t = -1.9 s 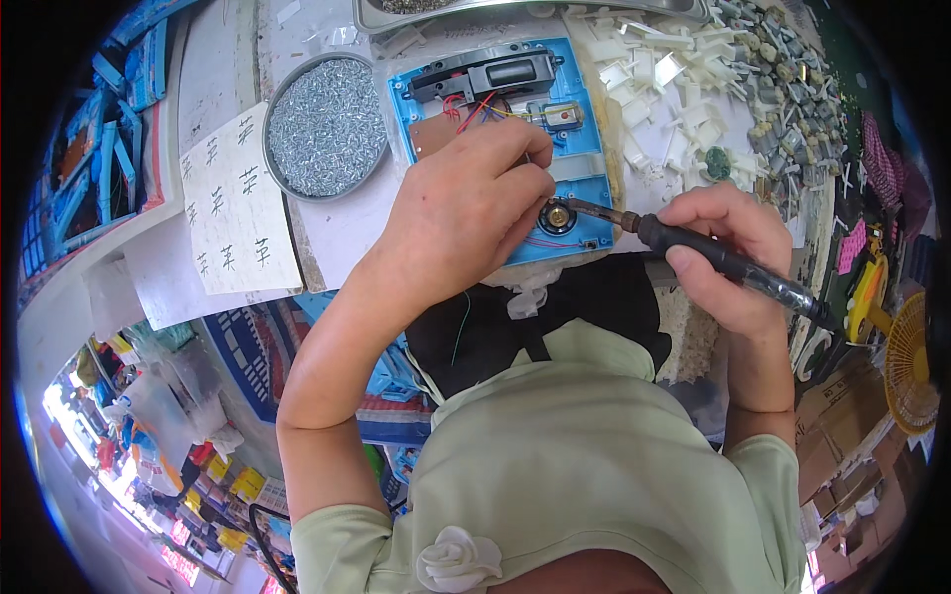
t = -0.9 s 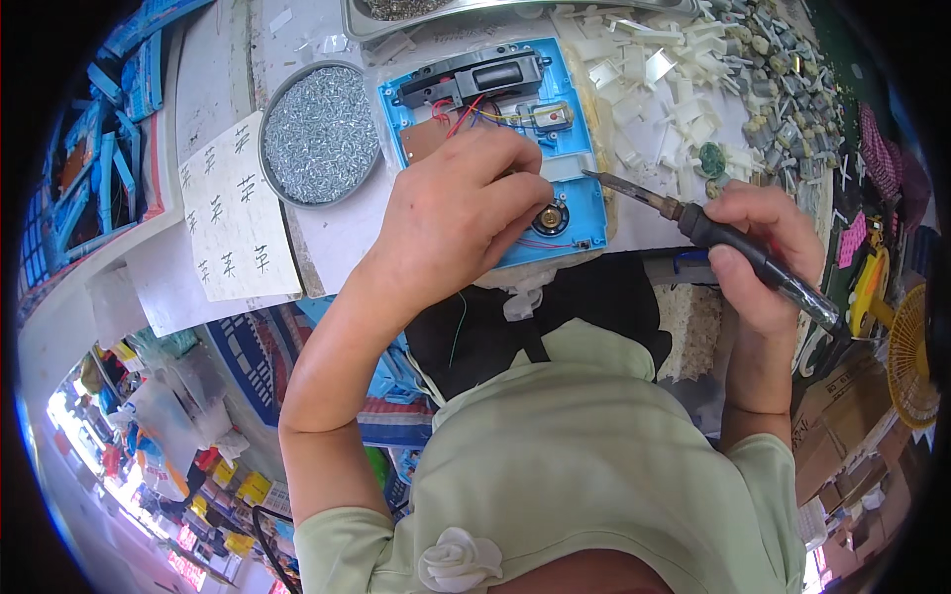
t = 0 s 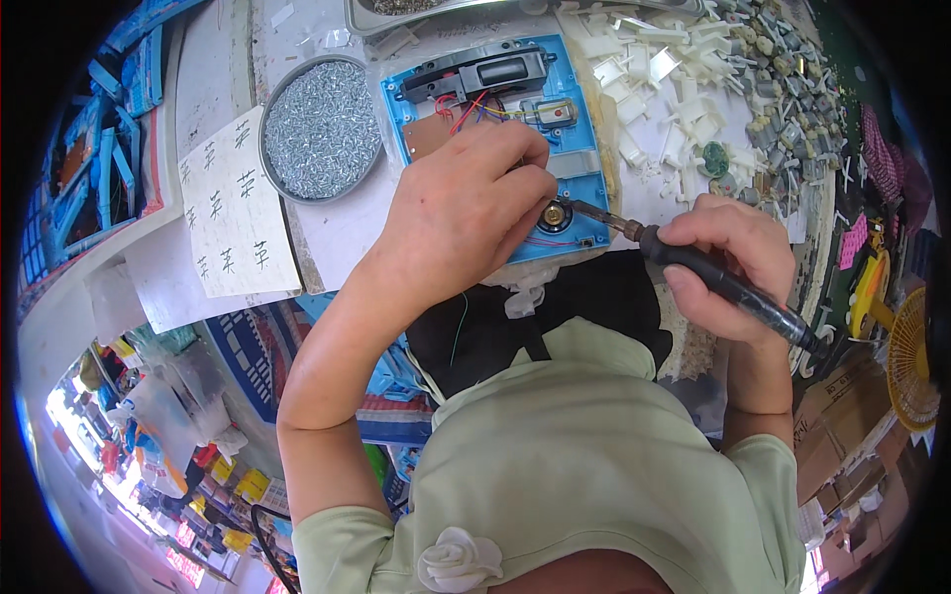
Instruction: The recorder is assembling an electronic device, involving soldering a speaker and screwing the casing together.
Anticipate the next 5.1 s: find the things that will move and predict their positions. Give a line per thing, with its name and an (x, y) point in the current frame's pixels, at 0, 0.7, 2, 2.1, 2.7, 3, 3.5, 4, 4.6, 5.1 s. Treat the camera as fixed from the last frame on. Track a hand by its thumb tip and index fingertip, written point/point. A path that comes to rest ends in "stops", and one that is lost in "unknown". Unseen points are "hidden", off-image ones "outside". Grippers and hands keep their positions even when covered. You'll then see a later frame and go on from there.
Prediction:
soldering iron: (692, 263) (733, 254) hidden hidden hidden hidden hidden hidden hidden hidden
left hand: (529, 201)/(543, 189) (529, 200)/(542, 190) (505, 218)/(520, 189) (502, 215)/(516, 185) (523, 162)/(538, 121) (531, 158)/(544, 116) (449, 121)/(412, 59) (513, 132)/(514, 82) (509, 119)/(505, 87) (506, 122)/(503, 80)
right hand: (668, 269)/(671, 235) (723, 273)/(736, 220) (869, 229)/(864, 210) (846, 219)/(845, 197) (568, 115)/(600, 115) (579, 112)/(603, 111) (579, 107)/(609, 121) (564, 109)/(590, 125) unknown

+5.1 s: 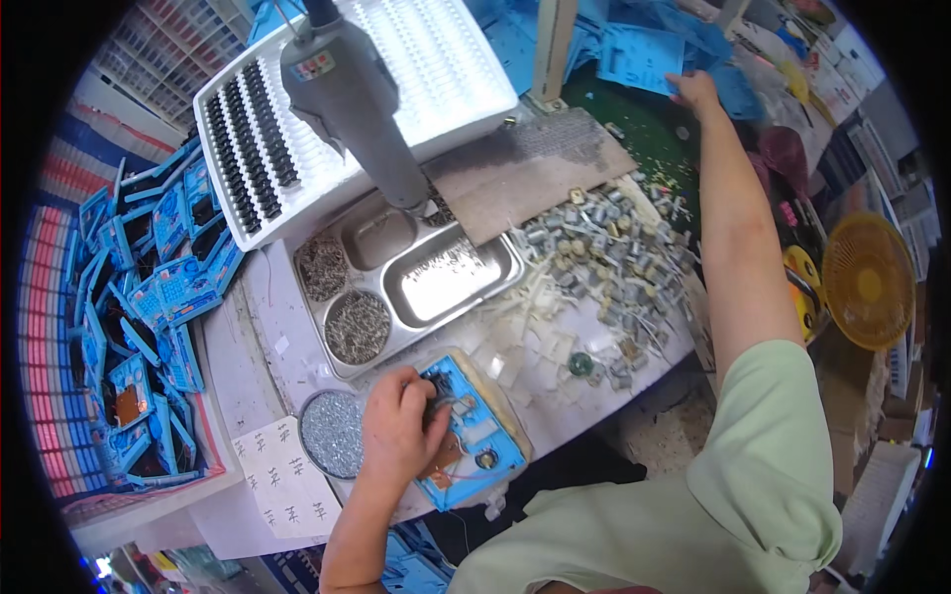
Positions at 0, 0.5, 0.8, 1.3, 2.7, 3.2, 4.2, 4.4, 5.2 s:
blue plastic back cover: (640, 58) (551, 324) (362, 443) (445, 430) (435, 443) stops
left hand: (442, 409)/(427, 392) (372, 491)/(394, 421) (353, 460)/(355, 408) (445, 446)/(380, 406) (338, 434)/(332, 446) (359, 440)/(354, 445) (364, 426)/(366, 438) (370, 412)/(367, 423) (489, 450)/(485, 444)
right hand: (660, 70)/(668, 79) (590, 362)/(609, 341) (463, 448)/(431, 392) (524, 440)/(508, 392) (348, 408)/(347, 397) (332, 404)/(336, 394) (440, 343)/(439, 334) (441, 345)/(444, 334) (481, 403)/(477, 390)

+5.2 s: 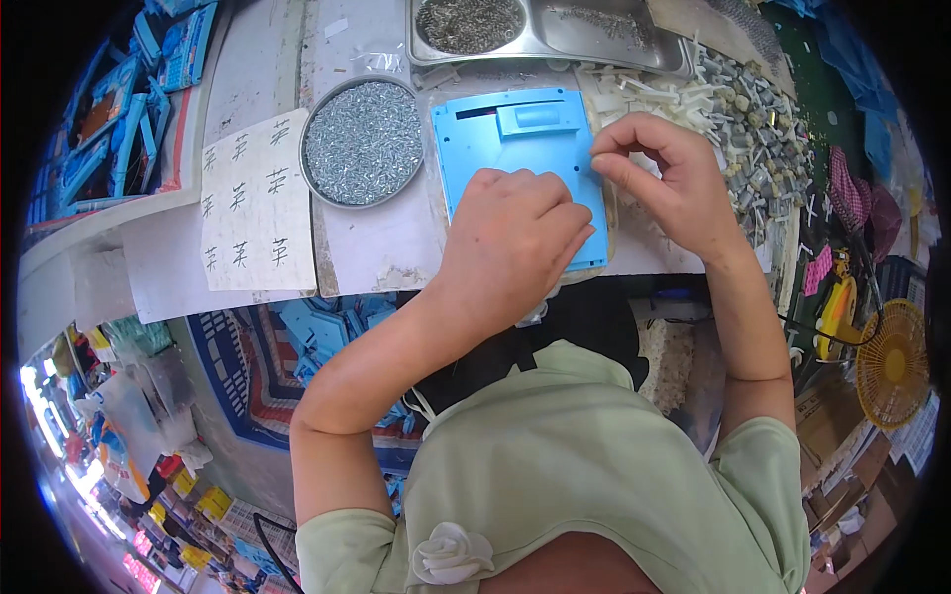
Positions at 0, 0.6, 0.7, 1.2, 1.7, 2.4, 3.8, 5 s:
gray electric screwdriver: hidden hidden hidden hidden outside outside (606, 77) (779, 274)
left hand: (576, 233)/(579, 221) (353, 166)/(342, 159) (358, 168)/(350, 167) (341, 150)/(337, 150) (357, 147)/(361, 145) (394, 159)/(383, 171) (421, 158)/(440, 173) (530, 253)/(510, 244)
right hand: (601, 168)/(600, 153) (582, 173)/(590, 165) (580, 180)/(589, 171) (598, 181)/(593, 156) unknown

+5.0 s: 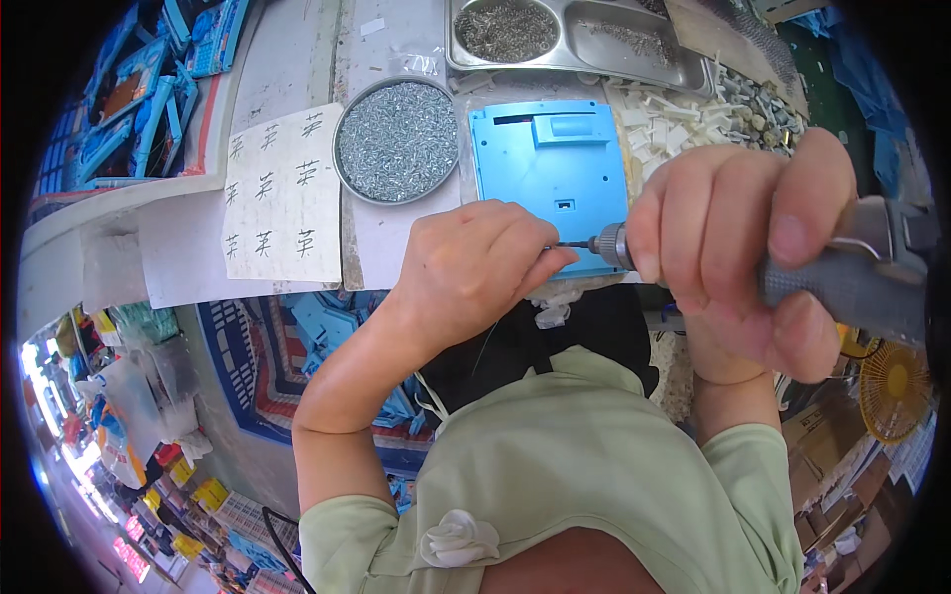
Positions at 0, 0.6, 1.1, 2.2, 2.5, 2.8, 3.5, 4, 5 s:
gray electric screwdriver: (795, 264) (814, 282) (830, 311) (771, 352) (772, 292) (791, 247) (735, 46) (731, 137) outside
left hand: (558, 256)/(541, 245) (590, 278)/(568, 263) (624, 291)/(622, 257) (550, 225)/(539, 225) (551, 225)/(539, 228) (550, 227)/(537, 229) (552, 231)/(542, 234) (552, 230)/(550, 217) (401, 148)/(395, 146)
right hand: (775, 369)/(789, 231) (780, 349)/(778, 242) (818, 351)/(814, 268) (655, 344)/(688, 304) (664, 297)/(688, 257) (704, 249)/(717, 216) (643, 44)/(658, 61) (824, 230)/(736, 117) (480, 16)/(477, 29)

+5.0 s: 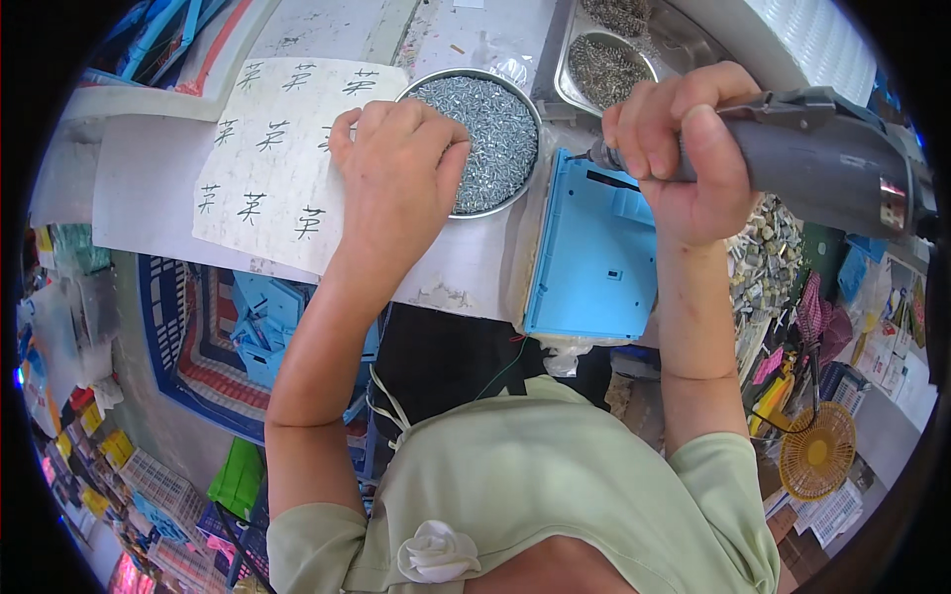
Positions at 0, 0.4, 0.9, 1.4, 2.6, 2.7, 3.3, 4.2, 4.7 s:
gray electric screwdriver: (773, 156) (766, 147) (766, 180) (759, 142) (722, 378) (714, 365) (706, 463) (806, 424) (817, 319)
left hand: (462, 151)/(458, 148) (474, 138)/(455, 145) (519, 228)/(514, 221) (570, 286)/(580, 277) (490, 291)/(467, 296) (492, 294)/(468, 300) (524, 310)/(530, 306) (600, 284)/(636, 274) (602, 292)/(626, 275)
right hand: (707, 123)/(685, 123) (685, 116)/(673, 132) (658, 153)/(656, 156) (651, 140)/(636, 128) (600, 361)/(620, 312) (577, 354)/(607, 310) (677, 491)/(665, 402) (796, 414)/(795, 381) (772, 286)/(761, 283)

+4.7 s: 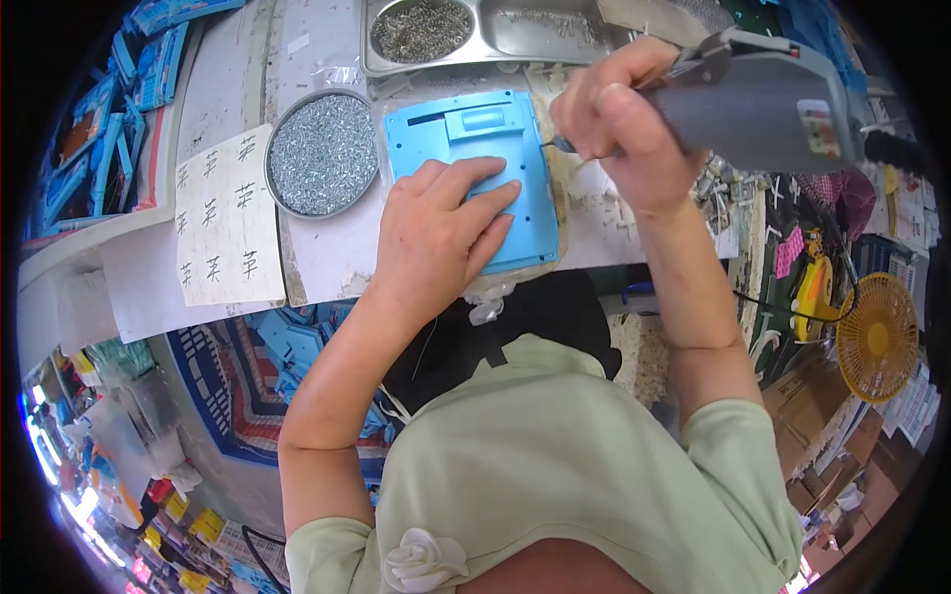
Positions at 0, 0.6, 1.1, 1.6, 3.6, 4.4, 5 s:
blue plastic back cover: (473, 181) (455, 171) (285, 346) (447, 219) hidden hidden hidden
gray electric screwdriver: (728, 116) (801, 153) (638, 100) (804, 141) (740, 4) outside hidden
left hand: (497, 222)/(510, 194) (421, 164)/(390, 120) (258, 363)/(232, 368) (446, 188)/(434, 143) outside unknown
right hand: (619, 106)/(611, 113) (843, 145)/(782, 74) (739, 58)/(663, 20) (812, 131)/(758, 74) (684, 19)/outside (714, 34)/outside (534, 131)/(488, 136)

